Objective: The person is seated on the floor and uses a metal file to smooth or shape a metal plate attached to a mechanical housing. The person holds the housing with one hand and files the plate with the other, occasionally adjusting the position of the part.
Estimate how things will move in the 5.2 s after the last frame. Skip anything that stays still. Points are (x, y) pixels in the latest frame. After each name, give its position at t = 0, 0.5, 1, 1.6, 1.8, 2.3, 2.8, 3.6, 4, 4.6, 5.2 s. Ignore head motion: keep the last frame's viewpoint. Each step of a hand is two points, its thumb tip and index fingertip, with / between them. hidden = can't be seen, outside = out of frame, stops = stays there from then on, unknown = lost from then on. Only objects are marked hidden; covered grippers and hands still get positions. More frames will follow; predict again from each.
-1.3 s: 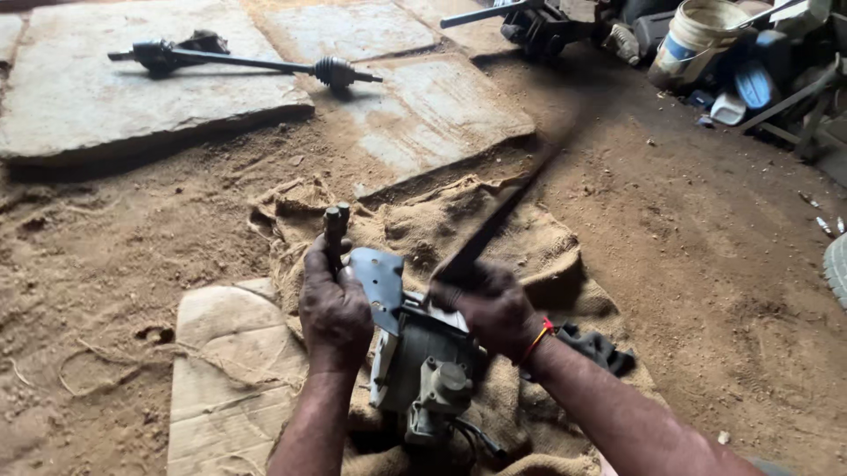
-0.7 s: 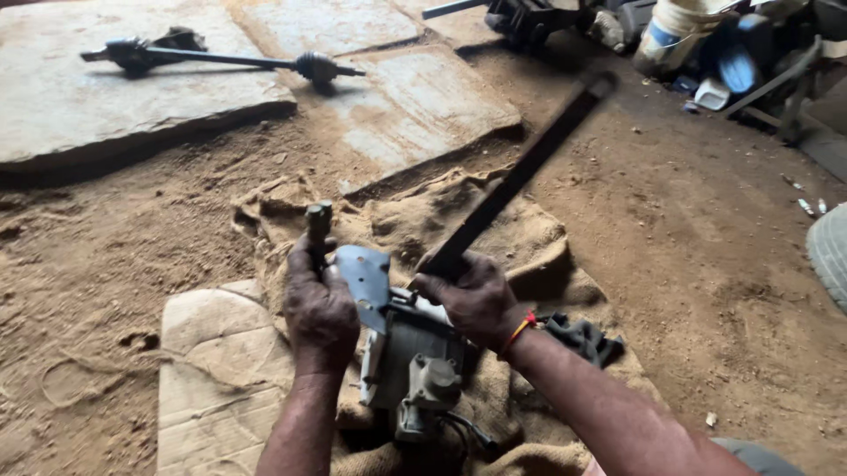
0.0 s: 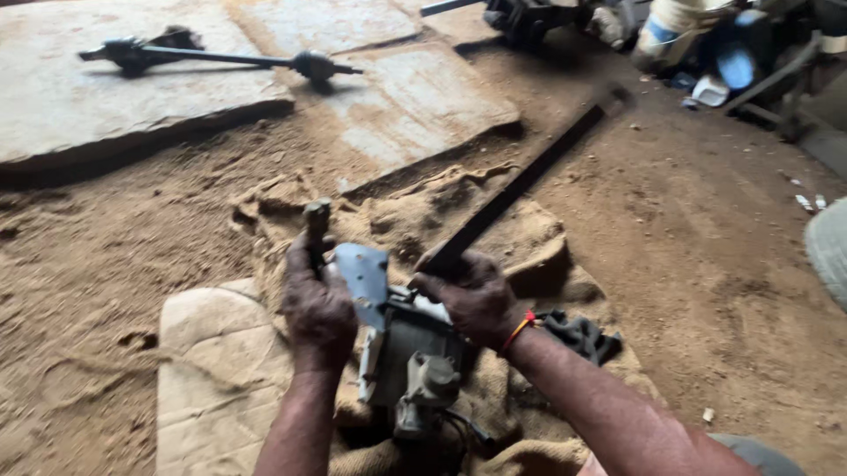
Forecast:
long flat metal file: (519, 186) (471, 176) (511, 180) (494, 175) (500, 171) (494, 171) (485, 169) (651, 244) (636, 274) (576, 271) (651, 311)
right hand: (418, 281)/(417, 280) (417, 286)/(415, 286) (418, 279)/(416, 279) (422, 265)/(422, 267) (422, 260)/(421, 261) (415, 264)/(415, 265) (418, 258)/(418, 259) (476, 312)/(473, 302) (468, 333)/(470, 320) (480, 336)/(460, 324) (466, 337)/(465, 323)

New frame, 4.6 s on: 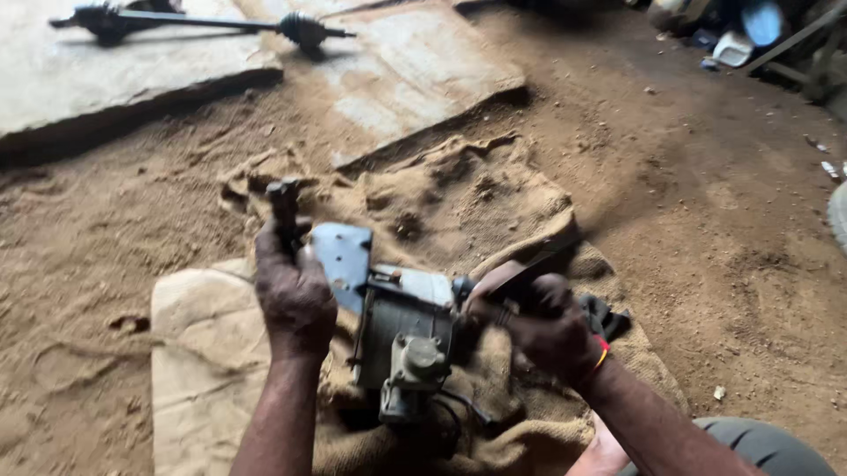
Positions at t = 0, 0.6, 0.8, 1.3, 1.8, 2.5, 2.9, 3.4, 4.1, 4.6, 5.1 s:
long flat metal file: (582, 238) (663, 279) (604, 248) (657, 274) (659, 351) (607, 393) (588, 407) (602, 410) (631, 368) (662, 330) (600, 401)
right hand: (480, 309)/(459, 297) (466, 310)/(464, 296) (472, 306)/(472, 293) (462, 313)/(459, 302) (467, 323)/(467, 310) (476, 314)/(475, 301) (476, 328)/(469, 316) (473, 325)/(470, 312) (483, 314)/(484, 304) (473, 307)/(471, 295) (472, 322)/(469, 312)

